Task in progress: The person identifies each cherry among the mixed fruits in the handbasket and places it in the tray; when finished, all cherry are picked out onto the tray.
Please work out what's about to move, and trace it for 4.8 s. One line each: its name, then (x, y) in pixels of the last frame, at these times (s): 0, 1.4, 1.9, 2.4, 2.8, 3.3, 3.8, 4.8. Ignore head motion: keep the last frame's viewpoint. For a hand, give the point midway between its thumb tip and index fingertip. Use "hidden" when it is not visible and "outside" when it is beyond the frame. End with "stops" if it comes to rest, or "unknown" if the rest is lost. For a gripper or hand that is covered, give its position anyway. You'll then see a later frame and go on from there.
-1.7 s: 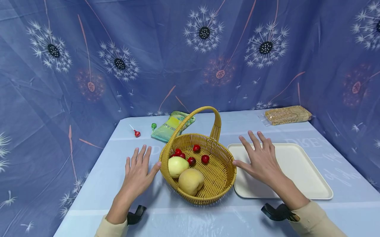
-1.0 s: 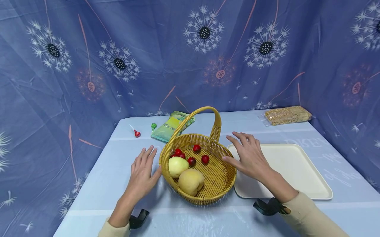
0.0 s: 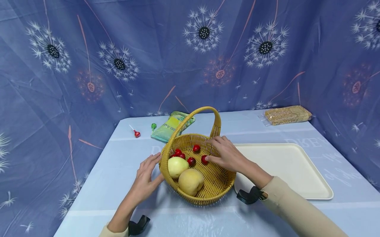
red cherry: (204, 160) (204, 160) (205, 160) (204, 162) (204, 164) (203, 159) (211, 150) (242, 152)
right hand: (206, 151) (201, 160) (202, 163) (203, 165) (204, 167) (202, 161) (210, 153) (243, 154)

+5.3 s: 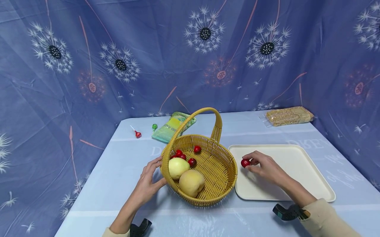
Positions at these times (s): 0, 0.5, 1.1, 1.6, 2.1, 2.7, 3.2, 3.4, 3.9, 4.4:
right hand: (246, 165) (247, 170) (245, 162) (229, 156) (209, 153) (194, 151) (191, 153) (191, 155) (191, 161) (191, 164)

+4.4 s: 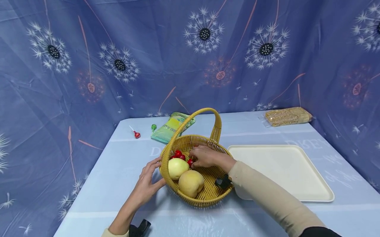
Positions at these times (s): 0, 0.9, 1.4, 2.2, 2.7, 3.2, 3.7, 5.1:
red cherry: (191, 162) (202, 147) (222, 148) (253, 160) (254, 166) stops
right hand: (190, 164) (200, 150) (222, 151) (255, 162) (256, 168) (256, 167) (243, 158) (194, 146)

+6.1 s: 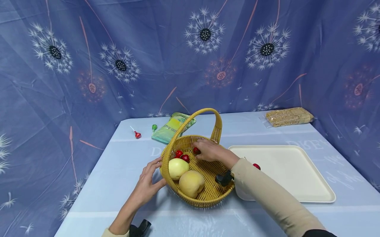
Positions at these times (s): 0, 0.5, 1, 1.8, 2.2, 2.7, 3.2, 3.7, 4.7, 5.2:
red cherry: (197, 151) (196, 152) (199, 156) (201, 150) (210, 151) (232, 157) (246, 170) (259, 175) stops
right hand: (193, 154) (194, 156) (198, 160) (199, 152) (210, 152) (232, 160) (248, 173) (261, 178) (262, 174) (243, 157)

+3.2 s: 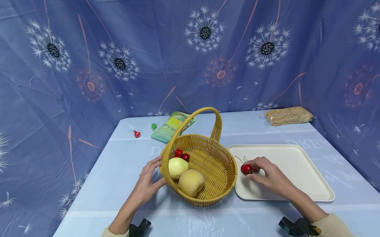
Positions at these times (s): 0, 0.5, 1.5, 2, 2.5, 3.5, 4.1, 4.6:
red cherry: (246, 169) (259, 174) stops
right hand: (248, 172) (261, 177) (262, 174) (243, 156) (216, 149) (188, 150) (184, 158) (185, 161)

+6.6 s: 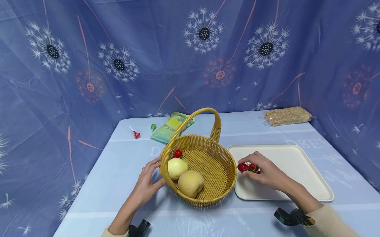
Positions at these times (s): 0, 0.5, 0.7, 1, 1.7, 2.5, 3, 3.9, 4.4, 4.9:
red cherry: (242, 167) (249, 177) (250, 177) (251, 178) (251, 179) hidden hidden hidden hidden hidden
red cherry: (178, 153) (178, 153) (178, 153) (178, 153) (178, 153) (178, 153) (178, 153) (179, 155) (185, 154) (192, 150)
right hand: (243, 169) (250, 180) (251, 181) (251, 181) (237, 165) (192, 152) (183, 154) (179, 158) (183, 158) (189, 153)

